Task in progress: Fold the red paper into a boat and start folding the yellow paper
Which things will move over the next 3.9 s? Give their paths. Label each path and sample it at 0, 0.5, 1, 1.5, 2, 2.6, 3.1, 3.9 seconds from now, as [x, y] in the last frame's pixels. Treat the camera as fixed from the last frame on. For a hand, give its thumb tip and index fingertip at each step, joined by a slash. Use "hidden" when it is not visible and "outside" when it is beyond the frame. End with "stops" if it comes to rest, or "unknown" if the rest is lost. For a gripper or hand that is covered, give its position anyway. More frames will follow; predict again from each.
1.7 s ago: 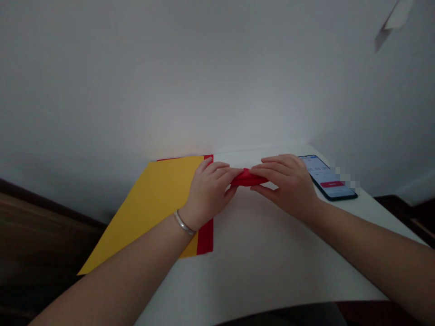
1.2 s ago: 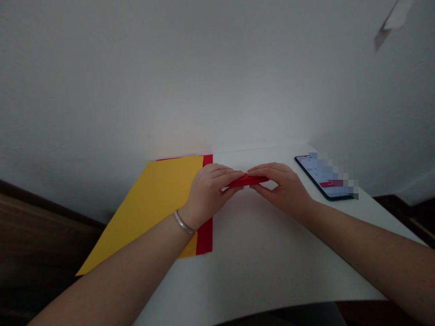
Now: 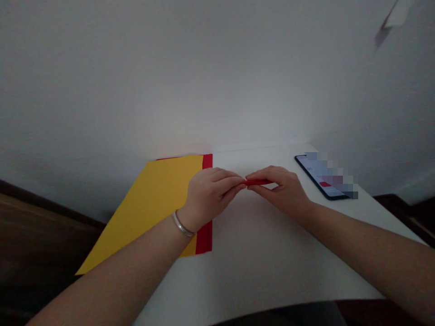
red folded paper boat: [249, 182] [247, 182] [246, 179] [245, 186] [248, 189] [241, 188] [244, 188] [248, 183]
left hand: [244, 186]/[243, 183] [241, 186]/[240, 182] [230, 174]/[231, 175] [225, 177]/[225, 174] [239, 193]/[243, 182] [239, 204]/[234, 181] [238, 206]/[230, 180] [256, 228]/[266, 212]
right hand: [248, 187]/[245, 180] [257, 185]/[248, 181] [264, 171]/[258, 172] [261, 176]/[262, 183] [261, 177]/[255, 176] [252, 212]/[243, 184] [256, 210]/[251, 179] [255, 193]/[242, 181]

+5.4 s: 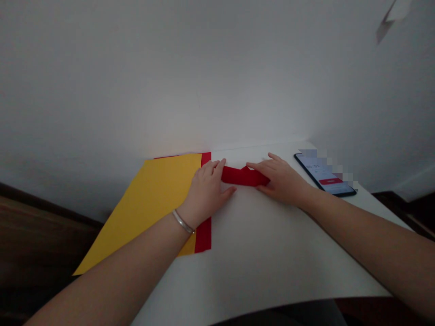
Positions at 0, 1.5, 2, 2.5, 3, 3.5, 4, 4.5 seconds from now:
red folded paper boat: [244, 177] [243, 151] [244, 155] [244, 153] [246, 149] [241, 148] stops
left hand: [232, 186]/[226, 162] [229, 167]/[231, 167] [237, 173]/[233, 145] [252, 178]/[247, 146] [250, 178]/[246, 146] [243, 180]/[241, 144] [248, 173]/[246, 146] [246, 177]/[241, 143]
right hand: [258, 185]/[246, 166] [254, 178]/[248, 150] [247, 164]/[246, 145] [244, 168]/[238, 145] [245, 171]/[241, 143] [241, 178]/[237, 145] [242, 167]/[234, 149] [242, 171]/[235, 144]

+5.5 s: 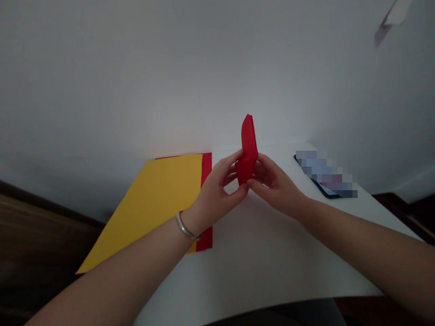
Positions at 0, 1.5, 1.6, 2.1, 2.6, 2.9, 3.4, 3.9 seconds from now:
red folded paper boat: [248, 154] [252, 167] [252, 170] [251, 174] [254, 188] [245, 183] [245, 179] [242, 172]
left hand: [249, 188]/[247, 152] [245, 185]/[244, 148] [243, 186]/[242, 147] [241, 188]/[244, 150] [248, 193]/[259, 166] [242, 192]/[245, 177] [236, 186]/[235, 188] [233, 182]/[240, 171]
right hand: [246, 182]/[242, 156] [251, 186]/[242, 160] [253, 184]/[244, 159] [253, 184]/[245, 160] [253, 198]/[247, 182] [255, 188]/[250, 186] [260, 183]/[253, 185] [262, 180]/[256, 181]

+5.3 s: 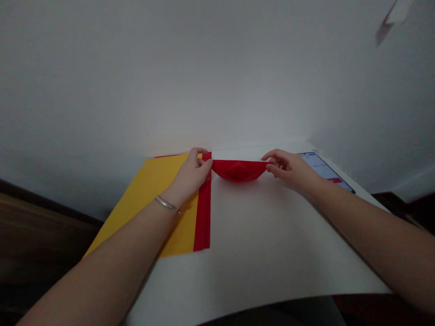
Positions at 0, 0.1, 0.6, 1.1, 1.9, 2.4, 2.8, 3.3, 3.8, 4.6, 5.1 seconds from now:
red folded paper boat: [239, 170] [238, 170] [238, 159] [240, 160] [244, 165] [242, 170] [241, 170] [268, 154] [281, 150] [278, 145] [278, 145]
yellow paper sheet: [154, 188] [154, 188] [154, 188] [154, 188] [154, 188] [154, 188] [154, 188] [154, 188] [154, 188] [154, 188] [167, 174]
stack of red paper sheets: [203, 213] [203, 213] [203, 213] [203, 213] [203, 213] [203, 213] [203, 213] [203, 213] [203, 213] [203, 213] [214, 185]
left hand: [211, 162]/[209, 154] [214, 162]/[212, 153] [234, 179]/[239, 180] [227, 183]/[242, 172] [223, 175]/[226, 173] [218, 166]/[220, 166] [214, 160]/[217, 153] [217, 170]/[212, 170] [215, 176]/[207, 178] [212, 186]/[210, 175] [217, 198]/[215, 170]
right hand: [266, 167]/[262, 162] [264, 171]/[263, 172] [248, 183]/[248, 181] [265, 156]/[259, 151] [266, 162]/[260, 153] [267, 158]/[266, 160] [267, 169]/[265, 170] [279, 167]/[286, 170] [282, 164]/[293, 167] [248, 188]/[242, 180] [235, 203]/[223, 184]

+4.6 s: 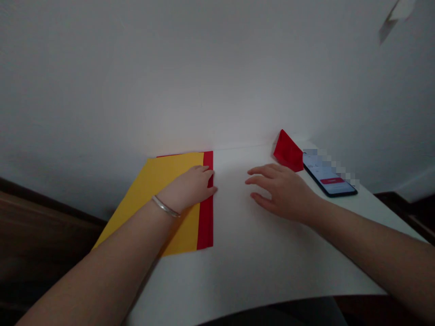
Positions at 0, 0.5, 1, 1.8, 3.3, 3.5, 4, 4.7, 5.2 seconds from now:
yellow paper sheet: [158, 187] [167, 177] [166, 174] [157, 169] [231, 211] [229, 207] [235, 201] [233, 193] [235, 191]
stack of red paper sheets: [206, 221] [221, 192] [220, 183] [207, 231] [207, 231] [174, 221] [174, 234] [174, 221] [173, 190]
left hand: [215, 188]/[213, 177] [220, 202]/[217, 172] [220, 191]/[221, 170] [224, 181]/[226, 170] [208, 182]/[202, 163] [209, 175]/[206, 163] [211, 173]/[220, 169] [212, 175]/[210, 162] [211, 175]/[207, 179]
right hand: [253, 192]/[247, 184] [239, 207]/[226, 187] [220, 243]/[214, 223] [223, 215]/[216, 217] [265, 194]/[262, 197] [263, 184]/[261, 188] [271, 168]/[265, 164] [264, 190]/[259, 190] [266, 177]/[260, 178]

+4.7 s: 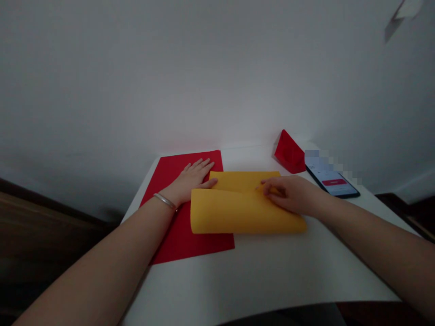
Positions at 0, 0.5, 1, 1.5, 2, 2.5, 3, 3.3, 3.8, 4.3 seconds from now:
yellow paper sheet: [245, 205] [249, 207] [253, 204] [257, 203] [257, 205] [257, 207] stops
stack of red paper sheets: [177, 229] [176, 196] stops
left hand: [215, 179]/[213, 164] [215, 179]/[211, 183] [216, 172]/[216, 178] [263, 224]/[254, 195] [258, 217]/[248, 192] [245, 205]/[239, 184] [241, 200]/[239, 187] [242, 197]/[237, 190] [245, 204]/[239, 190] [240, 199]/[230, 189]
right hand: [271, 196]/[265, 195] [273, 183]/[266, 183] [273, 180]/[266, 173] [273, 178]/[265, 176] [269, 179]/[266, 172] [270, 179]/[268, 176] [269, 177]/[269, 178] stops

